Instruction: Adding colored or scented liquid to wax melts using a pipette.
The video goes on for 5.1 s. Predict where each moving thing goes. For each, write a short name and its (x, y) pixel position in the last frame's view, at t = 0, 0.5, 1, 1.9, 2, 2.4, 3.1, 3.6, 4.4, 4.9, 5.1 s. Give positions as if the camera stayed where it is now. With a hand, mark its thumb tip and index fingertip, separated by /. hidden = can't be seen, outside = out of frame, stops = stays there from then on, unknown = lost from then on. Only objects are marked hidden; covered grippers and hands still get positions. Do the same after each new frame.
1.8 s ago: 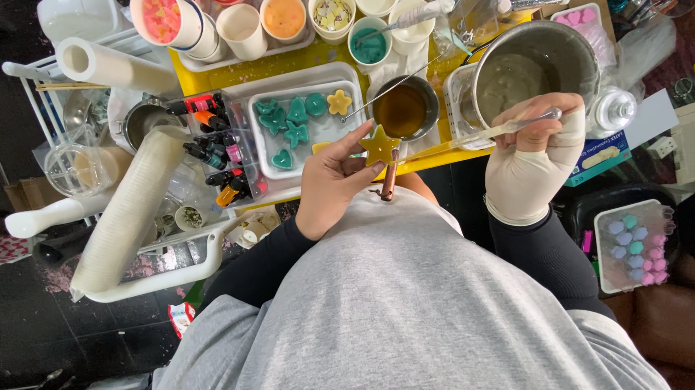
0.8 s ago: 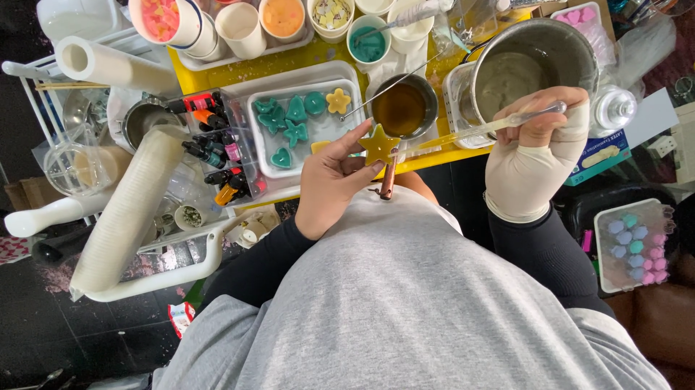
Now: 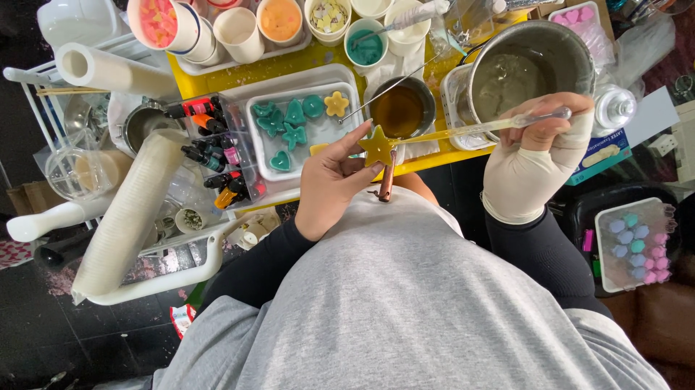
clear plastic pipette: (485, 127) (481, 129) (470, 121) (477, 119) (482, 124) (481, 123) (487, 140) (467, 134) (427, 134) (417, 122) (415, 119)
right hand: (561, 124)/(537, 120) (554, 130)/(532, 123) (540, 127)/(522, 114) (558, 126)/(538, 110) (559, 131)/(539, 117) (560, 139)/(543, 120) (568, 171)/(550, 152) (536, 168)/(528, 142) (418, 169)/(419, 161) (414, 153)/(412, 141) (414, 152)/(412, 138)

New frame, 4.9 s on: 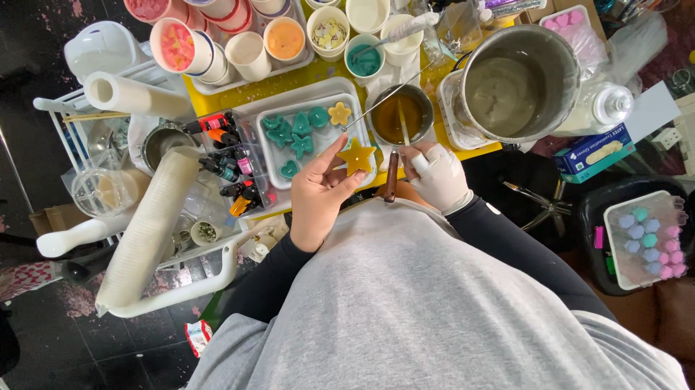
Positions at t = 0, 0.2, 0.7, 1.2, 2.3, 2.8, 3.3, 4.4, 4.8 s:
star-shaped wax melt: (356, 157) (359, 155) (365, 152) (371, 152) (367, 148) (367, 138) (373, 136) (317, 135) (301, 131)
clear plastic pipette: (405, 132) (403, 129) (392, 118) (392, 118) (392, 118) (392, 118) (392, 118) hidden hidden
round teal wax melt: (318, 117) (318, 117) (318, 117) (318, 117) (318, 117) (318, 117) (318, 117) (274, 171) (269, 177)
left hand: (360, 176)/(345, 133) (363, 174)/(347, 133) (371, 171)/(350, 130) (374, 173)/(354, 134) (367, 172)/(350, 127) (305, 144)/(289, 118) (311, 128)/(296, 114) (285, 182)/(259, 166) (278, 190)/(254, 174)
right hand: (405, 161)/(403, 150) (405, 161)/(403, 147) (430, 170)/(419, 146) (393, 179)/(398, 143) (378, 168)/(384, 142) (376, 158)/(383, 133) (380, 158)/(391, 134) (330, 152)/(330, 132) (313, 146)/(314, 128)

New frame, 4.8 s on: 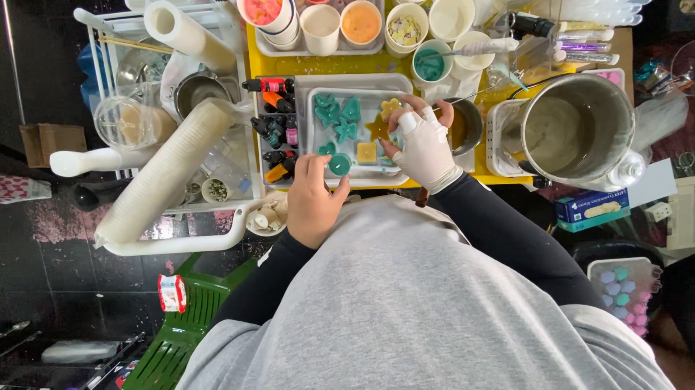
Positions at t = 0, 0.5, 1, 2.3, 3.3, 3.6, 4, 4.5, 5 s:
star-shaped wax melt: (379, 128) (364, 127) (365, 133) (382, 130) (359, 123) stops
round teal wax melt: (339, 164) (334, 158) (330, 153) (408, 198) (350, 191) (329, 159) (335, 128) (321, 137) (318, 142)
small steel saucepan with brown handle: (454, 126) (454, 126) (454, 126) (442, 132) (434, 121) stops
left hand: (345, 177)/(329, 157) (340, 172)/(326, 151) (338, 167)/(324, 147) (401, 212)/(406, 181) (351, 208)/(346, 180) (335, 174)/(323, 151) (342, 142)/(327, 122) (332, 152)/(310, 128) (331, 156)/(309, 131)
right hand: (384, 144)/(394, 128) (372, 143)/(380, 125) (372, 154)/(385, 130) (387, 150)/(401, 132) (368, 142)/(376, 118) (368, 138)/(376, 113) (372, 134)/(379, 111) (371, 132)/(370, 108) (372, 134)/(371, 109)

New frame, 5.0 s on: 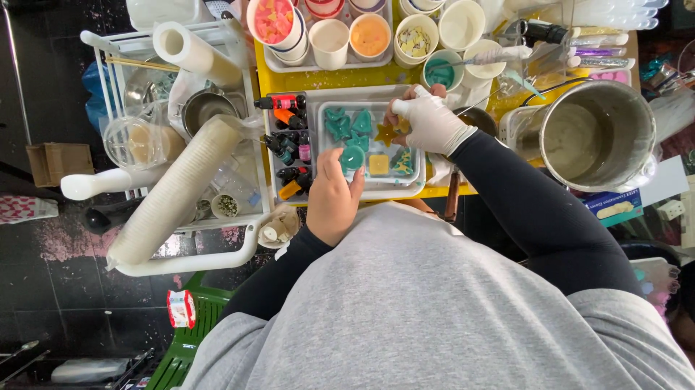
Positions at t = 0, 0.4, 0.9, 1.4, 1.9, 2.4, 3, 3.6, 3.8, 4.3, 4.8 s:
star-shaped wax melt: (386, 133) (382, 135) (382, 138) (384, 139) (400, 138) stops
clear plastic pipette: hidden hidden hidden hidden hidden (483, 155) (483, 155) (483, 155) (483, 152) (494, 157) (492, 166)
round teal wax melt: (351, 158) (351, 156) (350, 157) (354, 159) (368, 164) (407, 167) (410, 165) (416, 165) (424, 172) (424, 175) (431, 172)
left hand: (362, 172)/(341, 148) (361, 170)/(340, 148) (361, 170)/(339, 147) (365, 173)/(344, 150) (379, 177)/(360, 156) (416, 182)/(402, 161) (417, 180)/(402, 158) (421, 181)/(410, 154) (429, 188)/(420, 159) (431, 191)/(424, 159) (435, 190)/(430, 156)
right hand: (398, 146)/(398, 122) (395, 149)/(393, 126) (396, 152)/(392, 129) (399, 150)/(391, 129) (450, 142)/(442, 121) (481, 204)/(487, 154) (458, 197)/(466, 151) (450, 196)/(468, 157) (451, 192)/(451, 167) (471, 173)/(480, 166) (483, 184)/(495, 183)

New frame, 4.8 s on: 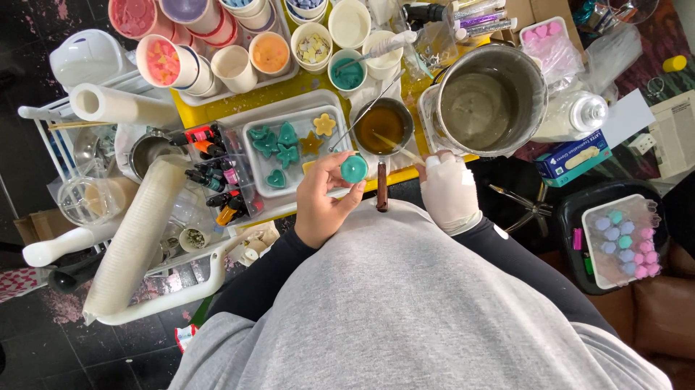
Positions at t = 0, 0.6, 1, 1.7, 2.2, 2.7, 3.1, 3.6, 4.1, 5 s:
clear plastic pipette: (402, 151) (398, 149) (397, 149) (396, 145) (397, 146) (420, 152) (463, 149) (475, 152) (452, 157) (437, 161)
round teal wax melt: (354, 168) (347, 163) (344, 161) (343, 158) (347, 158) (354, 148) (372, 139) (380, 152) (375, 156) (373, 161)
left hand: (363, 184)/(348, 153) (357, 178)/(342, 147) (355, 174)/(338, 145) (354, 172)/(338, 144) (357, 173)/(341, 144) (362, 162)/(351, 136) (381, 153)/(368, 130) (388, 168)/(374, 140) (381, 171)/(369, 144) (382, 176)/(366, 147)
right hand: (419, 166)/(432, 163) (409, 163)/(419, 169) (405, 161)/(417, 169) (402, 162)/(411, 150) (391, 161)/(393, 146) (418, 166)/(426, 156) (479, 168)/(485, 158) (526, 158)/(513, 148) (500, 162)/(495, 147) (476, 164)/(475, 152)

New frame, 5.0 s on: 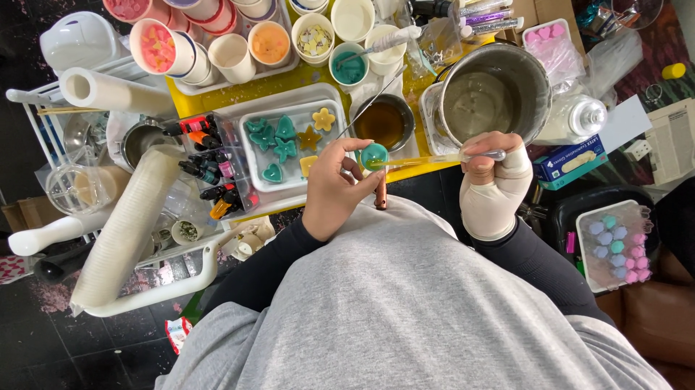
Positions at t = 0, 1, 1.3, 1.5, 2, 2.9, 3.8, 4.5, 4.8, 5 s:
clear plastic pipette: (439, 159) (438, 154) (436, 155) (438, 162) (439, 172) (387, 149) (410, 149) (452, 132) (441, 134) (437, 135)
round teal wax melt: (374, 157) (375, 162) (375, 160) (374, 162) (374, 159) (353, 154) (359, 150) (377, 159) stops
left hand: (382, 173)/(367, 144) (380, 179)/(370, 148) (380, 177)/(370, 147) (380, 177)/(369, 149) (379, 175)/(368, 147) (362, 171)/(345, 143) (367, 166)/(353, 139) (382, 174)/(373, 145) (380, 178)/(370, 149) (381, 181)/(370, 149)
right hand: (478, 164)/(477, 152) (468, 158)/(476, 149) (460, 165)/(473, 153) (457, 178)/(471, 162) (446, 199)/(466, 179) (385, 173)/(386, 167) (404, 168)/(409, 158) (528, 117)/(501, 119) (502, 114)/(482, 113) (494, 113)/(475, 120)

